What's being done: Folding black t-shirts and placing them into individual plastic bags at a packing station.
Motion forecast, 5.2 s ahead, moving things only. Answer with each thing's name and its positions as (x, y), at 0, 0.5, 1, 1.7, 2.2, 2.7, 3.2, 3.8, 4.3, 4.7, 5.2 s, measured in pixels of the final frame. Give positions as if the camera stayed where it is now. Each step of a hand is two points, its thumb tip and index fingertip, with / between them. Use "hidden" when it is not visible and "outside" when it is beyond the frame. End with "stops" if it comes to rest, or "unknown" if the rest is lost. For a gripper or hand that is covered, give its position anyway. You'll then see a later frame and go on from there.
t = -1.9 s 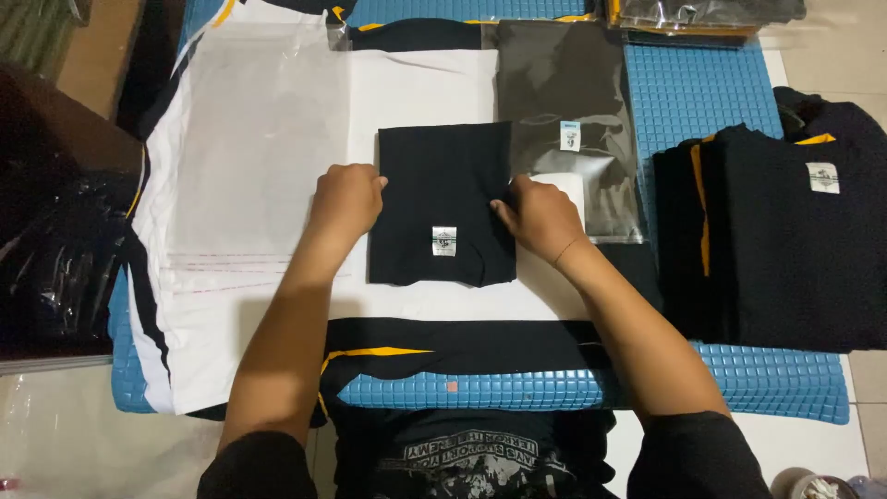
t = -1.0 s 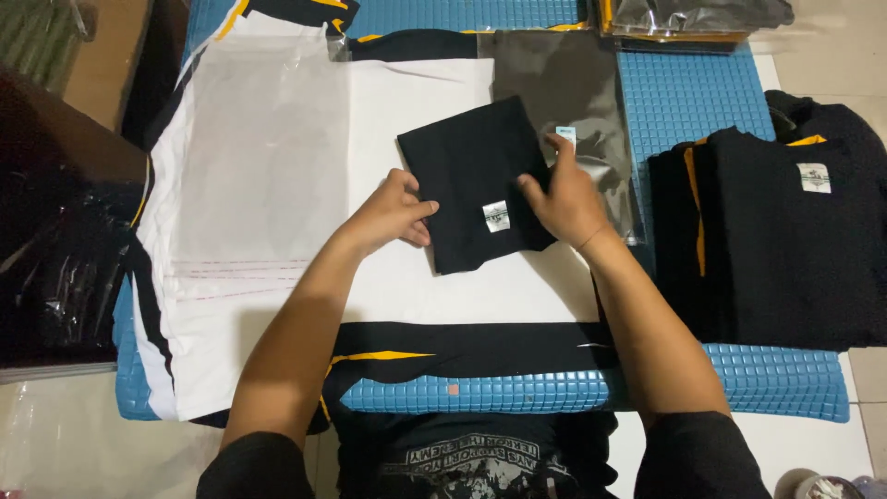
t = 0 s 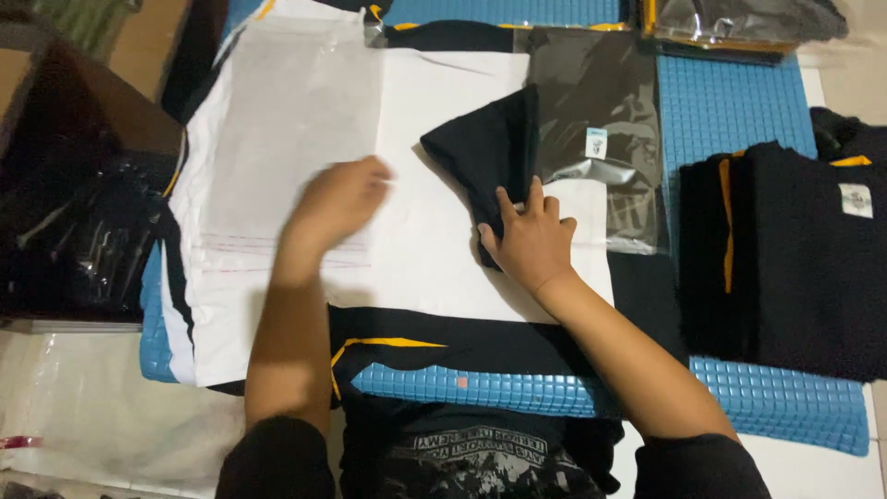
folded black t-shirt: (496, 169) (495, 165) (523, 148) (548, 192) (495, 215) (491, 166) (474, 129) (443, 153) (453, 153) (457, 154) (470, 151)
clear plastic bag: (294, 136) (294, 143) (340, 115) (401, 102) (434, 98) (454, 93) (465, 90) (431, 137) (446, 149) (443, 150) (463, 155)
left hand: (380, 188)/(388, 178) (285, 238)/(290, 223) (334, 126)/(326, 124) (412, 169)/(375, 117) (407, 178)/(413, 134) (427, 160)/(437, 144) (503, 248)/(492, 177) (381, 151)/(426, 154) (423, 164)/(473, 160) (450, 170)/(488, 165) (457, 179)/(500, 173)
right hand: (485, 229)/(502, 196) (508, 212)/(506, 188) (548, 197)/(542, 173) (594, 214)/(600, 225) (541, 230)/(524, 232) (531, 202)/(525, 187) (515, 189)/(507, 167) (499, 212)/(488, 188) (499, 209)/(492, 184) (502, 207)/(495, 183) (513, 200)/(509, 179)

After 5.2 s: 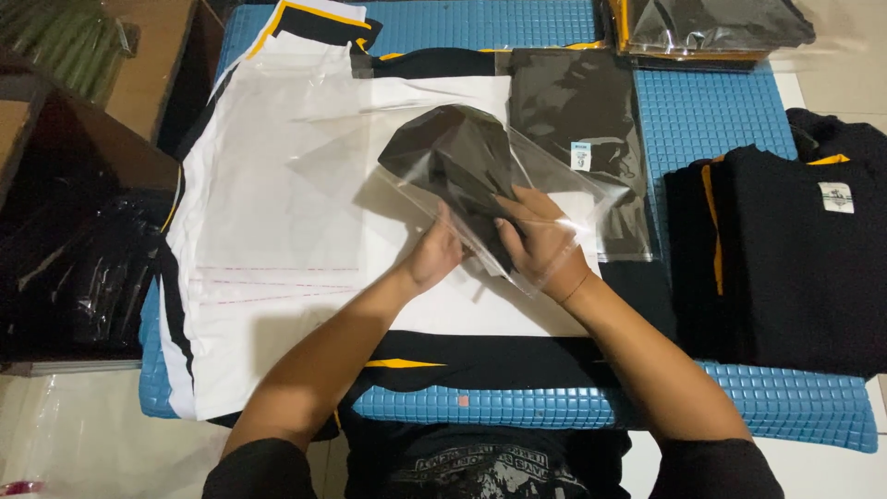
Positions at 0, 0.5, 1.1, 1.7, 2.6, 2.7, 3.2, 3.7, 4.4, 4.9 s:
folded black t-shirt: (457, 176) (438, 186) (480, 163) (481, 180) (493, 210) stops
clear plastic bag: (450, 180) (434, 165) (484, 173) (501, 187) (504, 210) stops
left hand: (446, 204)/(488, 195) (402, 191)/(456, 183) (406, 175)/(416, 191) (382, 178)/(384, 218) (326, 153)/(336, 180) (329, 154)/(337, 180) (374, 201)/(361, 196) (340, 210)/(339, 221) (349, 200)/(351, 203) (296, 284)/(292, 303)
right hand: (502, 221)/(497, 201) (484, 237)/(474, 216) (510, 216)/(507, 196) (503, 221)/(502, 206) (471, 276)/(471, 208) (470, 273)/(473, 201) (469, 266)/(477, 194) (468, 259)/(477, 196) stops

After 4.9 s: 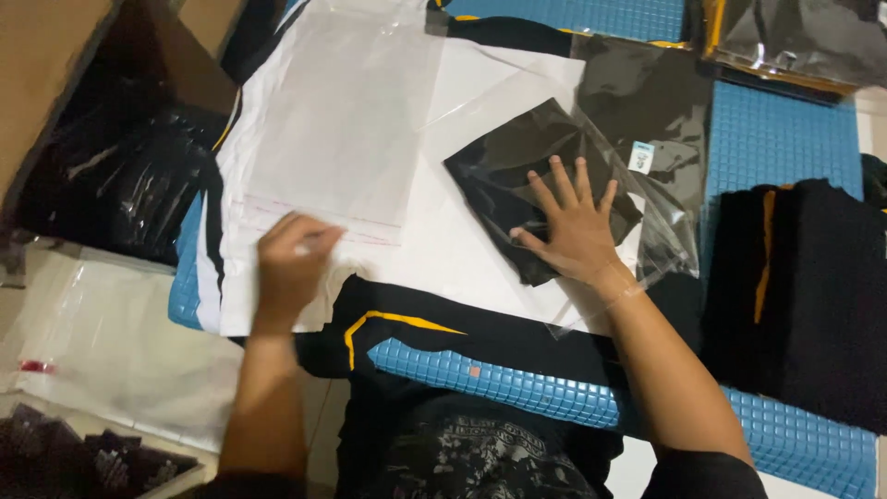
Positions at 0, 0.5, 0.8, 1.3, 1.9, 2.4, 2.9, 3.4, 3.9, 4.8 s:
folded black t-shirt: (541, 190) (524, 189) (525, 191) (542, 196) (550, 193) (504, 204) (499, 208) (504, 205) (517, 167) (514, 168)
clear plastic bag: (549, 193) (542, 195) (543, 196) (549, 200) (556, 201) (503, 188) (501, 184) (505, 175) stops
left hand: (340, 225)/(334, 242) (224, 359)/(235, 357) (263, 365)/(274, 362) (160, 351)/(167, 343) (532, 284)/(501, 285) (412, 259)/(402, 248) (414, 284)/(402, 280) (510, 317)/(511, 267) (529, 270)/(525, 225) (438, 264)/(428, 256)
right hand: (511, 234)/(530, 176) (506, 227)/(524, 175) (508, 226)/(523, 174) (541, 261)/(546, 203) (553, 281)/(555, 243) (470, 326)/(469, 275) (505, 357)/(520, 320) (527, 322)/(527, 315) (532, 324)/(526, 317) (573, 257)/(578, 243)

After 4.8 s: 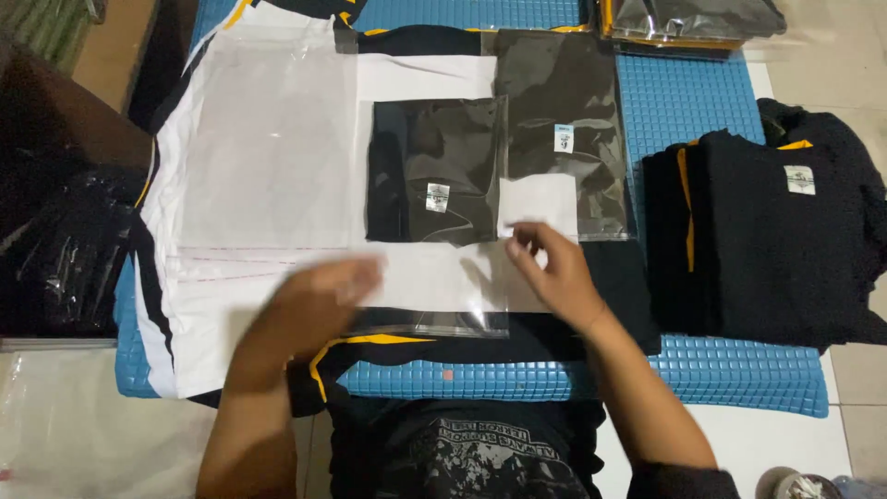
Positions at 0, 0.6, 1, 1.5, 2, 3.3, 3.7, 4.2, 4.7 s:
folded black t-shirt: (434, 171) (436, 172) (482, 144) (541, 113) (568, 99) (561, 95) stops
clear plastic bag: (432, 183) (433, 187) (485, 167) (539, 145) (561, 130) stops
folded black t-shirt: (786, 236) (786, 236) (786, 236) (786, 236) (786, 236) (786, 236) (786, 236) (786, 236) (762, 240)
left hand: (375, 279)/(367, 272) (381, 190)/(359, 175) (424, 163)/(406, 138) (488, 131)/(462, 105) (509, 146)/(510, 112) (498, 142)/(485, 126) (492, 133)/(480, 122) (594, 188)/(598, 185) (694, 312)/(683, 306)
right hand: (507, 246)/(510, 231) (488, 200)/(502, 157) (550, 153)/(573, 104) (612, 119)/(628, 101) (571, 149)/(591, 105) (599, 143)/(627, 123) (644, 129)/(682, 100) (803, 296)/(820, 258) (829, 326)/(833, 296)

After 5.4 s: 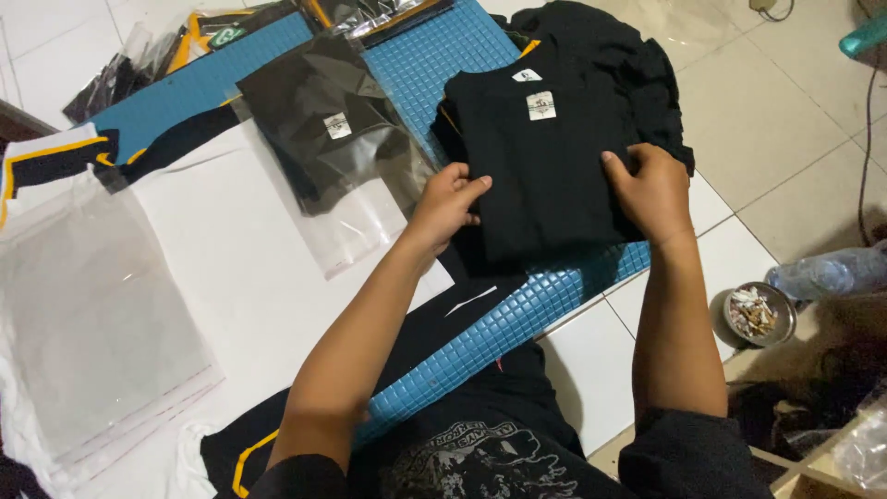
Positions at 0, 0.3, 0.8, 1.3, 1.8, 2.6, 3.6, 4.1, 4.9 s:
folded black t-shirt: (547, 169) (511, 187) (283, 294) (278, 296) (278, 291) (272, 288) (253, 290) (246, 276) (247, 283)
left hand: (491, 177)/(482, 173) (434, 199)/(434, 195) (205, 281)/(207, 268) (187, 346)/(181, 325) (154, 326)/(156, 297) (194, 318)/(173, 315) (243, 349)/(228, 379) (214, 341)/(193, 342) (195, 342)/(145, 310)
right hand: (604, 156)/(624, 153) (569, 168)/(584, 168) (320, 315)/(329, 309) (290, 283)/(293, 266) (283, 259)/(281, 215) (284, 224)/(268, 187) (235, 247)/(236, 231) (213, 234)/(214, 218) (288, 276)/(274, 265)

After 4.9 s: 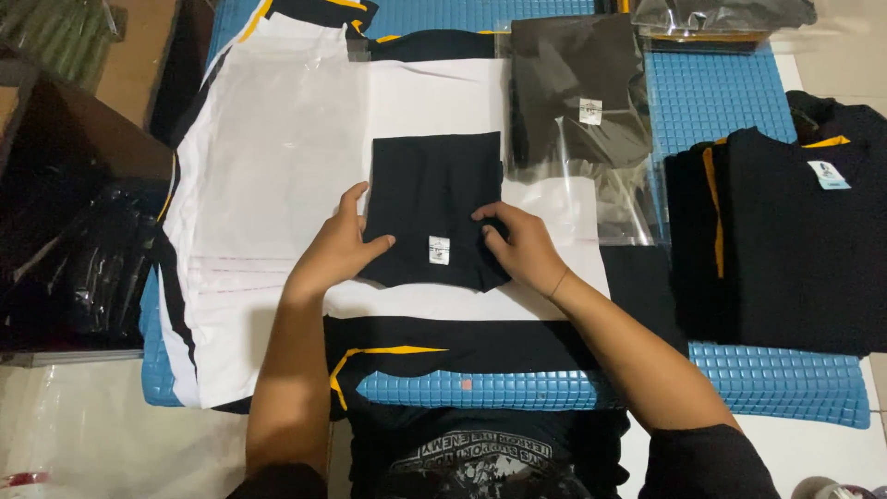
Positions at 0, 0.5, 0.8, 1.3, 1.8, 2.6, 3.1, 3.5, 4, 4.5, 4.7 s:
folded black t-shirt: (435, 211) (445, 203) (445, 198) (450, 195) (492, 152) (504, 143) (548, 211) (470, 241) (471, 186) (463, 166) (465, 166)
clear plastic bag: (281, 152) (281, 152) (281, 152) (281, 152) (312, 155) (330, 147) (367, 138) (420, 130) (416, 107) (443, 131) (450, 133)
left hand: (390, 242)/(360, 188) (436, 238)/(434, 228) (403, 231)/(436, 207) (272, 242)/(275, 214) (371, 245)/(358, 207) (347, 215)/(317, 195) (374, 192)/(330, 165) (390, 196)/(374, 179) (397, 187)/(406, 170) (458, 236)/(474, 222) (465, 288)/(469, 246)
right hand: (484, 229)/(476, 211) (452, 251)/(461, 219) (436, 264)/(451, 229) (468, 238)/(465, 227) (515, 201)/(509, 190) (528, 194)/(523, 183) (622, 243)/(611, 236) (528, 256)/(516, 255) (503, 225)/(498, 212) (498, 220)/(495, 212) (498, 216)/(495, 211)

